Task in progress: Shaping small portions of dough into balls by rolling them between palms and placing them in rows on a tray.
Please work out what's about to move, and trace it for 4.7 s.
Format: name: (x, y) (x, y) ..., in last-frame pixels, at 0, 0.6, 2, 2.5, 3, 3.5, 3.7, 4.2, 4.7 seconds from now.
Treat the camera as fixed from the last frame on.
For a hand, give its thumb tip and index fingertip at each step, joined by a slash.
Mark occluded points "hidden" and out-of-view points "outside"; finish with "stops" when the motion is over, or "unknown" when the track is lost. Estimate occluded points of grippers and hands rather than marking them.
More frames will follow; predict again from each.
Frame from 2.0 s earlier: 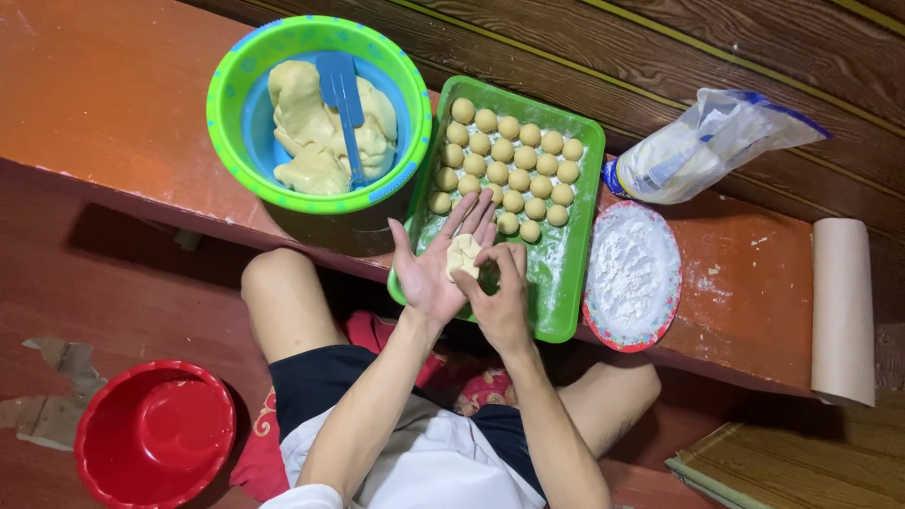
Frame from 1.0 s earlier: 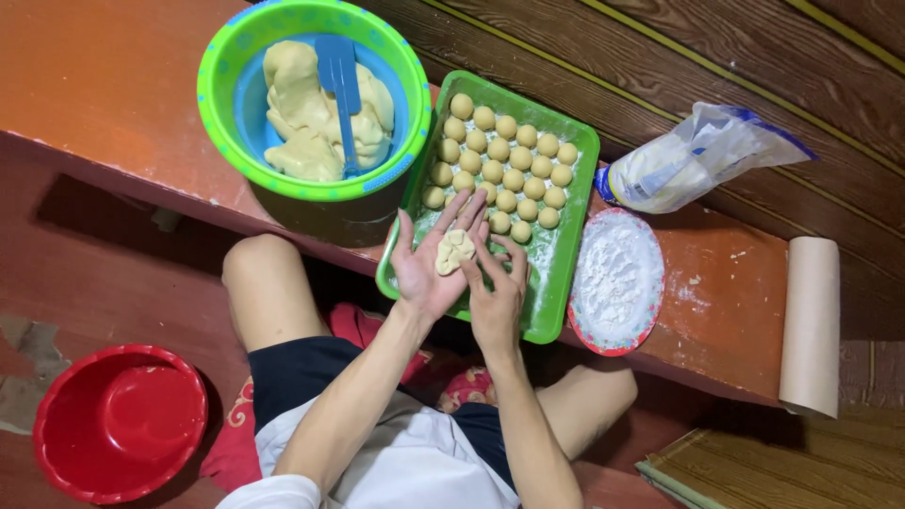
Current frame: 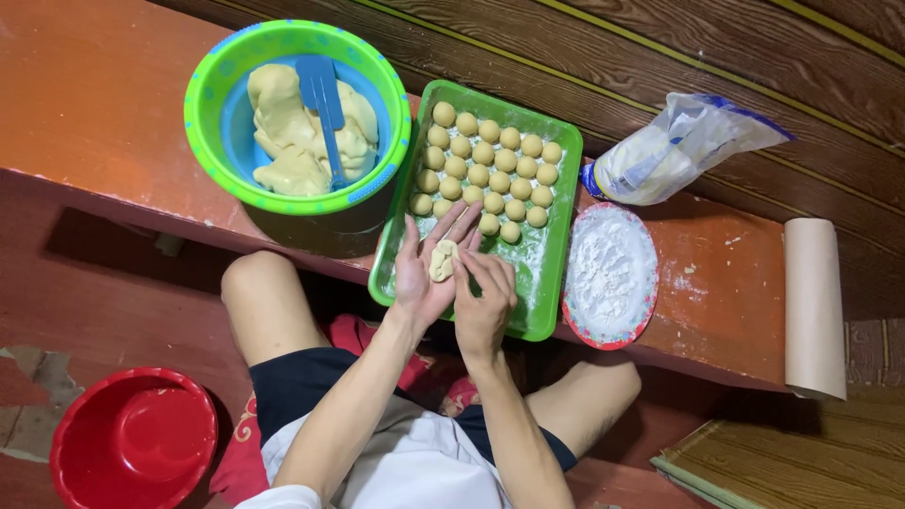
left hand: (402, 214)/(464, 200) (388, 210)/(462, 199) (397, 214)/(492, 212) (388, 231)/(476, 192) (380, 218)/(465, 191) (395, 205)/(472, 203) (387, 205)/(470, 203) (413, 206)/(487, 209) (415, 209)/(461, 199)
right hand: (451, 261)/(460, 251) (427, 301)/(428, 263) (447, 271)/(482, 244) (432, 262)/(461, 266) (445, 248)/(478, 232) (455, 253)/(455, 236) (449, 274)/(449, 251) (443, 260)/(449, 250) (447, 280)/(457, 248)

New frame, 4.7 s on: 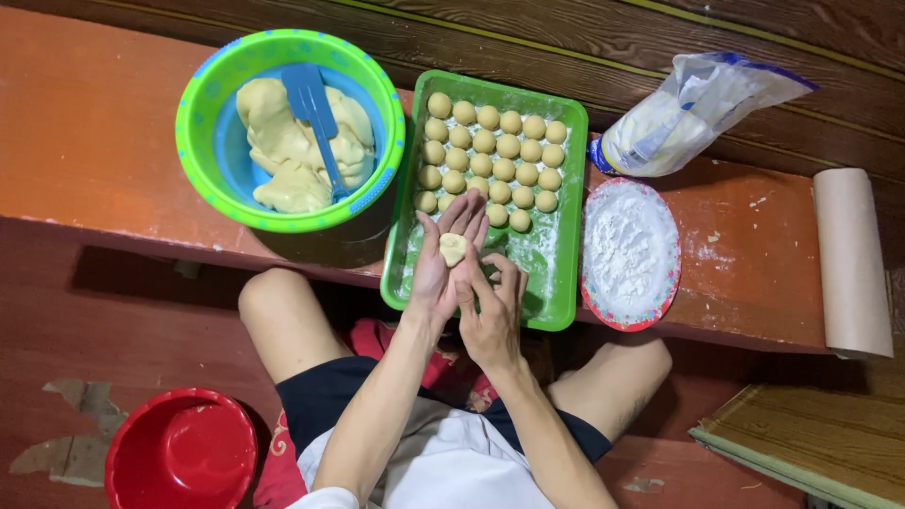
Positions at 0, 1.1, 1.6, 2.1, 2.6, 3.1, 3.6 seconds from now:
small pale yellow dough piece: (452, 249) (470, 260) (469, 267) (479, 258) (466, 266) (476, 257) (470, 260)
left hand: (420, 211)/(466, 195) (438, 216)/(492, 205) (438, 212)/(503, 222) (410, 215)/(500, 207) (400, 236)/(497, 211) (407, 244)/(480, 196) (399, 240)/(459, 197)
right hand: (460, 280)/(467, 247) (460, 296)/(456, 265) (476, 265)/(469, 246) (472, 270)/(482, 251) (456, 272)/(476, 257) (457, 261)/(479, 277) (463, 260)/(483, 248)

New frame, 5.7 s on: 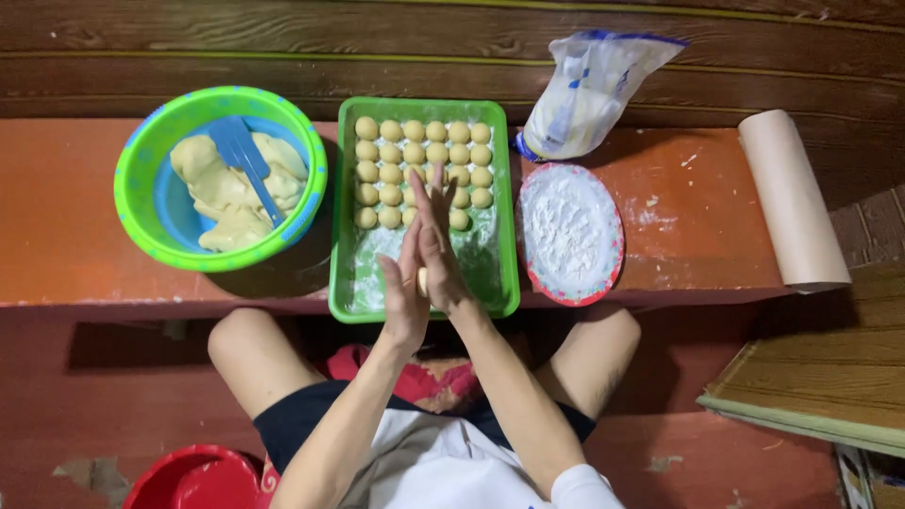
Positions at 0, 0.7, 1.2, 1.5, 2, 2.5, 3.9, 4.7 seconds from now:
small pale yellow dough piece: (423, 281) hidden hidden hidden (409, 219) (417, 217) hidden hidden
left hand: (378, 264)/(416, 215) (372, 232)/(428, 189) (389, 248)/(442, 227) (322, 197)/(369, 243) (424, 224)/(418, 203) (417, 218)/(415, 196) (394, 227)/(413, 183) (323, 242)/(394, 181)
right hand: (412, 251)/(405, 187) (387, 302)/(385, 212) (401, 251)/(392, 179) (458, 234)/(452, 196) (435, 237)/(437, 207) (414, 235)/(419, 203) (386, 326)/(366, 211) (356, 323)/(352, 227)

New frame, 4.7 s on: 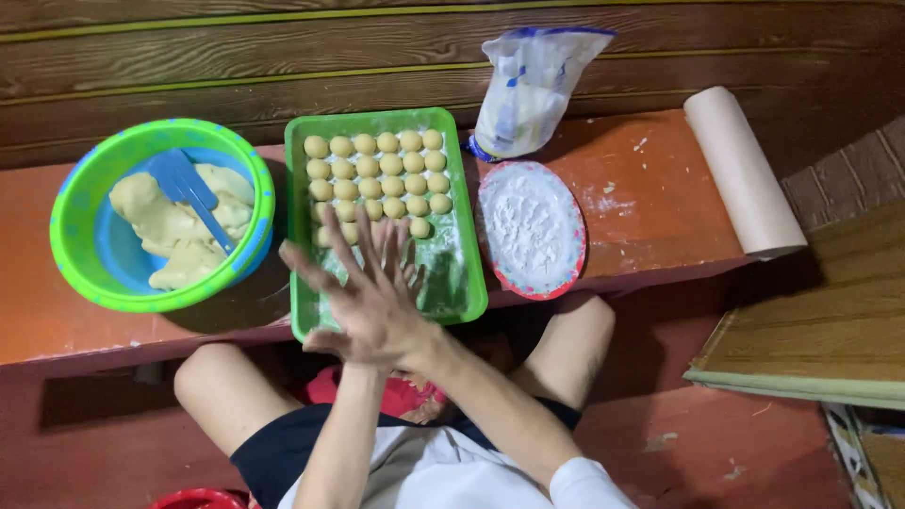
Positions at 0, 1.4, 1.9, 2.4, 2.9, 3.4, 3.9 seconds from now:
small pale yellow dough piece: hidden (338, 278) (375, 255) (372, 261) (386, 261) (393, 266) (390, 276)
left hand: (266, 264)/(337, 194) (286, 237)/(319, 203) (357, 253)/(386, 243) (361, 251)/(377, 240) (373, 249)/(389, 244) (388, 255)/(402, 245) (380, 266)/(403, 262)
right hand: (306, 343)/(291, 246) (342, 281)/(336, 242) (365, 277)/(366, 233) (367, 284)/(370, 238) (375, 281)/(383, 236) (388, 281)/(391, 239) (386, 290)/(385, 250)

